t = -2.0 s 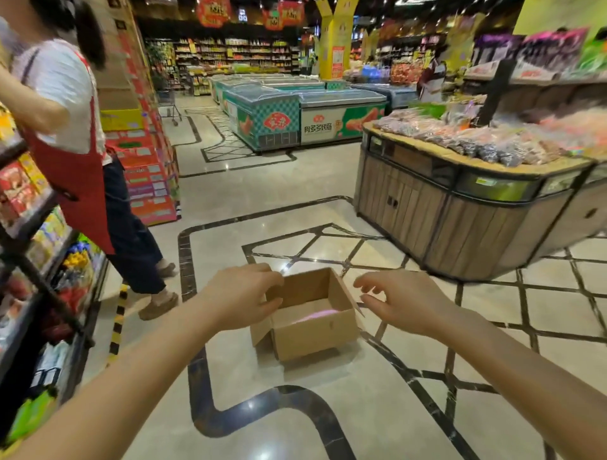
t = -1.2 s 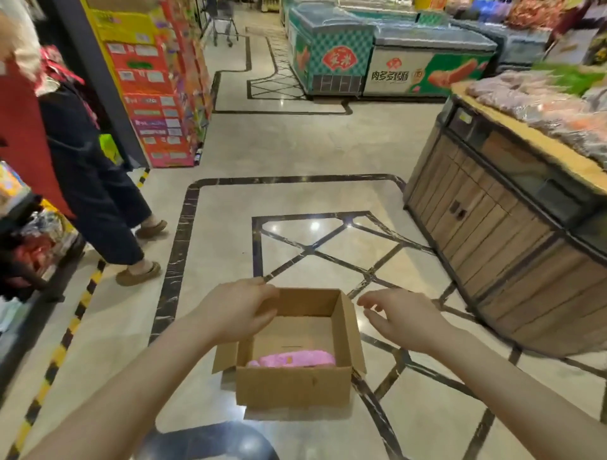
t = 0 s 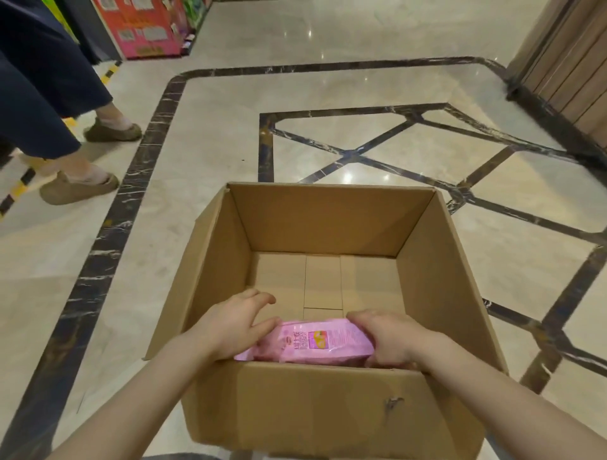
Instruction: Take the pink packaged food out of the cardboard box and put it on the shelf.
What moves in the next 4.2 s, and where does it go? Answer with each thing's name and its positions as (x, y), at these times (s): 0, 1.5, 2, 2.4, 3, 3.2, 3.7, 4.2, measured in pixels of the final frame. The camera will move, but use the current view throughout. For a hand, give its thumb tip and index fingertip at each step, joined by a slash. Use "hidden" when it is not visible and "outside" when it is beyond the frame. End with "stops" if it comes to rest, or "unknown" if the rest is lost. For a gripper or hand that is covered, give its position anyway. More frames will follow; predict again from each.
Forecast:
pink Swiss roll pack: (308, 342) (257, 261) (263, 269) (259, 273) (257, 261) (248, 249) (145, 90) hidden
pink Swiss roll pack: hidden (302, 350) (301, 354) (298, 348) (299, 330) (301, 325) (277, 257) hidden
left hand: (281, 313)/(278, 293) (236, 275)/(201, 237) (236, 282)/(204, 241) (233, 286)/(204, 248) (234, 272)/(201, 237) (224, 261)/(185, 225) (62, 90)/(39, 83) unknown
right hand: (358, 362)/(348, 327) (353, 353)/(364, 292) (352, 368)/(350, 316) (347, 363)/(339, 327) (337, 334)/(327, 301) (332, 329)/(334, 291) (444, 240)/(384, 207) unknown

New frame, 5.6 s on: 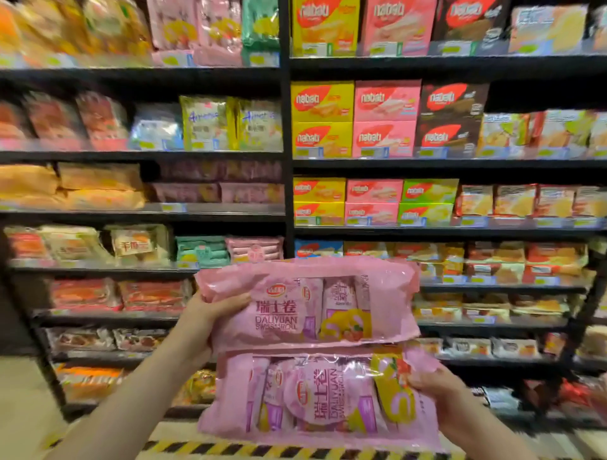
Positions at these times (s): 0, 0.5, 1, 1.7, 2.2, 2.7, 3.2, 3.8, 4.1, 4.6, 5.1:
pink Swiss roll pack: (309, 304) (175, 259) (177, 207) (174, 177) (172, 174) (172, 176) (171, 175) (176, 181) (179, 188) (165, 181) (157, 173)
pink Swiss roll pack: (322, 396) (205, 335) (191, 257) (218, 214) (254, 185) (241, 187) (256, 201) (250, 197) stops
left hand: (255, 313)/(255, 282) (122, 273)/(130, 258) (143, 209)/(144, 204) (147, 177)/(153, 171) (146, 177)/(150, 170) (147, 180)/(150, 172) (147, 175)/(151, 170) (156, 180)/(158, 175) (157, 187)/(160, 180) (150, 184)/(152, 179) (147, 181)/(139, 172)
right hand: (407, 402)/(378, 368) (258, 322)/(245, 306) (229, 247)/(225, 244) (235, 208)/(237, 202) (261, 180)/(263, 172) (244, 178)/(259, 173) (270, 195)/(280, 185) (247, 197)/(249, 183) (219, 174)/(224, 165) (186, 185)/(184, 167) (187, 182)/(184, 169)

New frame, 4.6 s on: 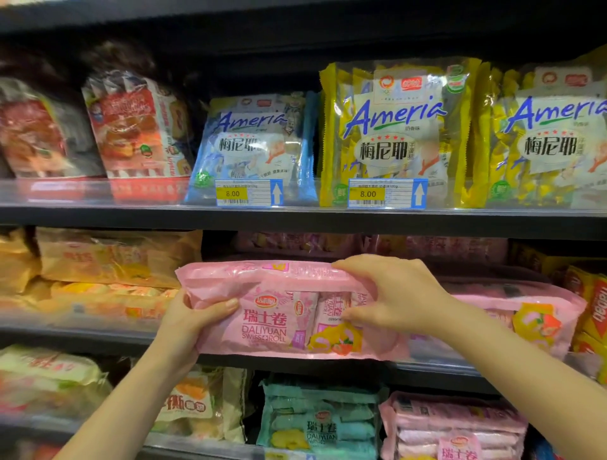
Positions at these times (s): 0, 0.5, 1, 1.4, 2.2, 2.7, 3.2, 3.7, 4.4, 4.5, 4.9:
pink Swiss roll pack: (289, 309) (260, 278) (261, 285) (257, 297) (275, 311) (279, 312) (283, 310) (283, 305) (275, 306) stops
pink Swiss roll pack: (479, 318) (479, 318) (479, 318) (479, 318) (479, 318) (479, 318) (479, 318) (479, 318) (457, 318) stops
left hand: (244, 318)/(234, 277) (227, 292)/(206, 261) (226, 343)/(203, 301) (225, 341)/(200, 325) (214, 321)/(214, 285) (225, 312)/(224, 273) (233, 308)/(236, 269) (236, 304)/(238, 263) (370, 305)/(372, 261) (387, 306)/(391, 264) (403, 312)/(408, 279)
right hand: (334, 307)/(324, 251) (329, 291)/(321, 255) (319, 308)/(315, 272) (299, 298)/(297, 267) (344, 349)/(334, 294) (346, 334)/(333, 279) (347, 356)/(336, 297) (348, 349)/(338, 292) (462, 315)/(467, 265) (491, 314)/(497, 262) (523, 337)/(522, 283)

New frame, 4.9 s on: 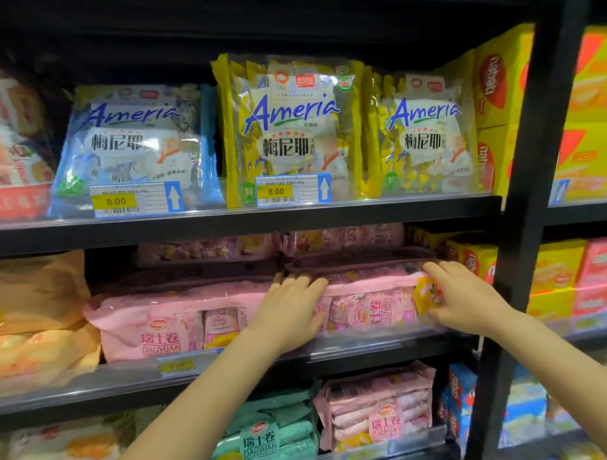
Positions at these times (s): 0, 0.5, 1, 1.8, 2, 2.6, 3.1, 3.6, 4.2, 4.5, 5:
pink Swiss roll pack: (370, 302) (368, 302) (367, 300) (364, 301) (365, 300) (381, 291) (381, 291) hidden hidden hidden hidden
left hand: (325, 304)/(327, 271) (319, 315)/(324, 269) (322, 313)/(324, 266) (321, 313)/(324, 265) (322, 311)/(322, 269) (234, 329)/(223, 301) (52, 382)/(39, 327) outside outside outside outside
right hand: (422, 306)/(418, 259) (418, 305)/(409, 256) (412, 294)/(404, 251) (411, 295)/(407, 253) (410, 297)/(407, 254) (357, 313)/(347, 281) (233, 339)/(220, 313) (5, 400)/outside outside outside outside

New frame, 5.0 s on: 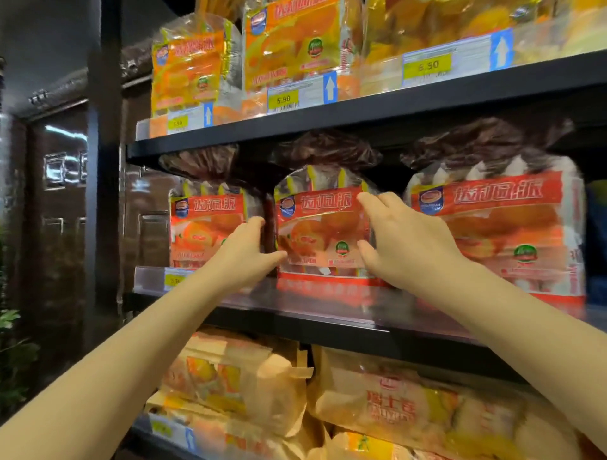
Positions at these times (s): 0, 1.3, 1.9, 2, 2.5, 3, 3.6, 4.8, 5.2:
red pie bag with gathered top: (495, 230) (495, 230) (495, 230) (495, 230) (480, 232) (482, 229) (484, 231) (479, 228) (477, 229)
left hand: (288, 249)/(269, 222) (308, 254)/(272, 192) (317, 255)/(280, 193) (317, 255)/(280, 193) (407, 242)/(400, 202) (462, 250)/(438, 234) (384, 236)/(378, 211) (342, 248)/(311, 189) (342, 248)/(311, 191)
right hand: (355, 231)/(356, 183) (354, 236)/(364, 164) (370, 232)/(372, 163) (371, 232)/(375, 165) (505, 203)/(530, 168) (519, 238)/(558, 207) (508, 244)/(575, 183) (464, 263)/(557, 173) (467, 265)/(553, 191)

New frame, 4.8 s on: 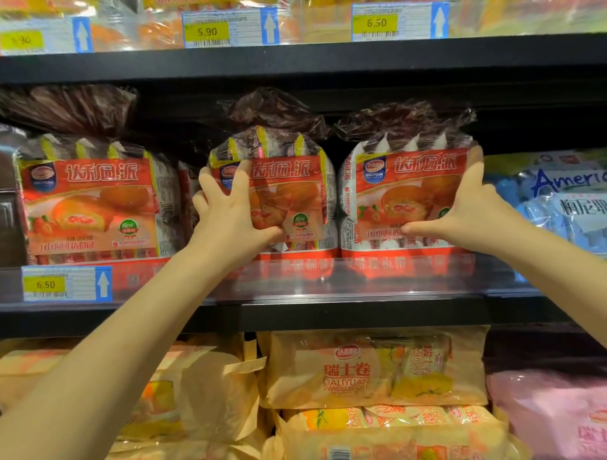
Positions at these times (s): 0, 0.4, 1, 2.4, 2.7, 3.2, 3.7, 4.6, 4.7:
left hand: (283, 222)/(243, 155) (282, 222)/(243, 158) (285, 213)/(259, 190) outside outside outside outside outside outside
right hand: (398, 229)/(465, 147) (400, 230)/(460, 163) (381, 227)/(388, 201) outside outside outside outside outside outside

